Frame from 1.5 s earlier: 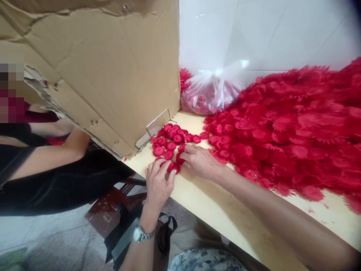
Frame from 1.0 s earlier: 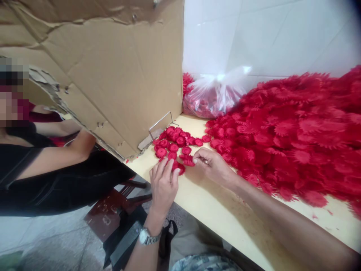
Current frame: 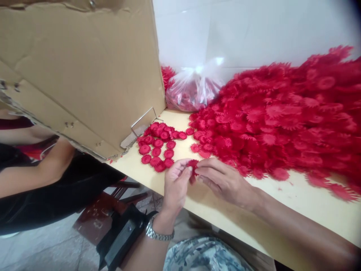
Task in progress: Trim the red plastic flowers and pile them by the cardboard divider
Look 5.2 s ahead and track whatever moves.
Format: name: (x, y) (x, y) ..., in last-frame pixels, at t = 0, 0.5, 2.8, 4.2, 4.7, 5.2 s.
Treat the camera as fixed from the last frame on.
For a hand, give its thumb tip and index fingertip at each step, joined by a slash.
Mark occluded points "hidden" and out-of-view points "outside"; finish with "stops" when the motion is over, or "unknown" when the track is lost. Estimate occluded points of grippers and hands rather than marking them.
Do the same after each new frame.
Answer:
stack of red plastic flowers: (192, 168) (235, 178) outside hidden hidden hidden
left hand: (192, 166)/(192, 161) (231, 174)/(230, 171) (283, 190)/(272, 184) (242, 140)/(238, 134) (219, 136)/(219, 124) (233, 142)/(244, 134)
right hand: (205, 175)/(197, 173) (244, 183)/(239, 186) outside (247, 130)/(228, 128) (236, 147)/(227, 129) (254, 131)/(238, 117)

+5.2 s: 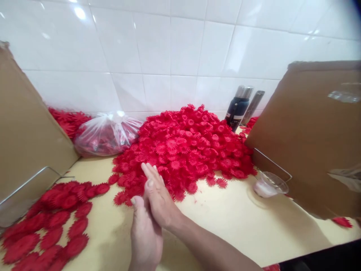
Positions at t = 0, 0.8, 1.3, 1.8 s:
left hand: (136, 193)/(152, 176) (127, 194)/(145, 176) (134, 201)/(152, 182) (127, 204)/(146, 184)
right hand: (146, 179)/(142, 164) (128, 213)/(123, 185) (134, 206)/(130, 183) (120, 230)/(119, 190)

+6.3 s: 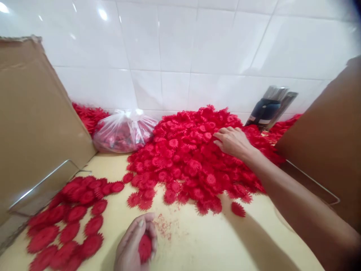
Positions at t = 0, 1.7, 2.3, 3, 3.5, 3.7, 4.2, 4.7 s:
stack of red plastic flowers: (145, 248) (154, 231) (163, 248) (182, 235) (172, 244) (175, 244) (184, 252) (179, 243)
left hand: (145, 220)/(148, 218) (161, 225)/(157, 221) (162, 220)/(161, 241) (186, 233)/(185, 230) (176, 234)/(177, 227) (177, 231)/(177, 238) (179, 222)/(185, 245) (187, 236)/(186, 233)
right hand: (214, 140)/(214, 137) (208, 142)/(203, 139) (181, 225)/(177, 226) (182, 217)/(186, 225) (202, 189)/(200, 185) (197, 200)/(192, 200) (182, 238)/(186, 247) (206, 188)/(203, 182)

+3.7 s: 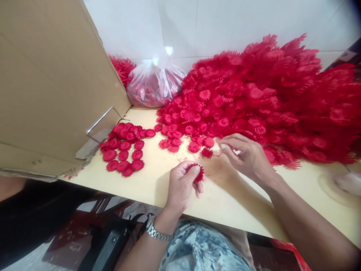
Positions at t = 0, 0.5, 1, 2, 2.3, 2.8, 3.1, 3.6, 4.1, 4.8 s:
stack of red plastic flowers: (197, 173) (205, 179) (202, 173) (203, 172) (203, 177) (206, 183) (206, 172) (210, 173) (205, 170) (207, 170)
left hand: (201, 165)/(200, 170) (203, 160)/(205, 176) (210, 168)/(208, 169) (211, 168)/(209, 172) (209, 165)/(207, 176) (208, 167)/(207, 182) (201, 158)/(211, 166) (213, 167)/(216, 172) (205, 162)/(208, 168) (206, 164)/(210, 172)
right hand: (223, 147)/(217, 148) (205, 171)/(207, 177) (234, 140)/(231, 136) (231, 141)/(231, 134) (211, 167)/(208, 164) (235, 139)/(232, 146) (214, 160)/(212, 151) (207, 163)/(212, 173) (221, 150)/(217, 141) (226, 143)/(223, 135)

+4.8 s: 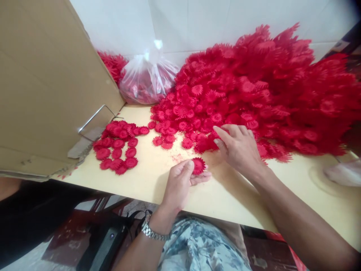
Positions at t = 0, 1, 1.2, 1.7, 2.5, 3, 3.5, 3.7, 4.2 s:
left hand: (197, 160)/(201, 168) (200, 161)/(204, 168) (201, 163)/(204, 168) (199, 163)/(204, 167) (197, 165)/(197, 171) (200, 165)/(204, 172) (197, 166)/(199, 177) (198, 167)/(198, 178) (195, 165)/(196, 176)
right hand: (218, 139)/(215, 131) (198, 164)/(197, 159) (198, 162)/(198, 166) (202, 159)/(199, 166) (226, 139)/(216, 131) (198, 166)/(197, 166) (203, 160)/(200, 165) (206, 162)/(202, 169) (218, 141)/(214, 134)

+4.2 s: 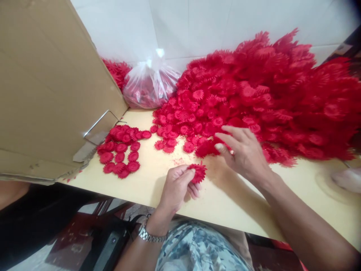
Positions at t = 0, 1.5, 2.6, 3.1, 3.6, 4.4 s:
left hand: (196, 170)/(197, 180) (197, 169)/(195, 168) (197, 168)/(199, 166) (202, 168)/(206, 168) (197, 168)/(202, 165) (199, 169)/(202, 171)
right hand: (219, 144)/(215, 138) (196, 169)/(196, 167) (222, 142)/(215, 134) (203, 160)/(199, 167) (207, 158)/(201, 162) (203, 161)/(202, 165)

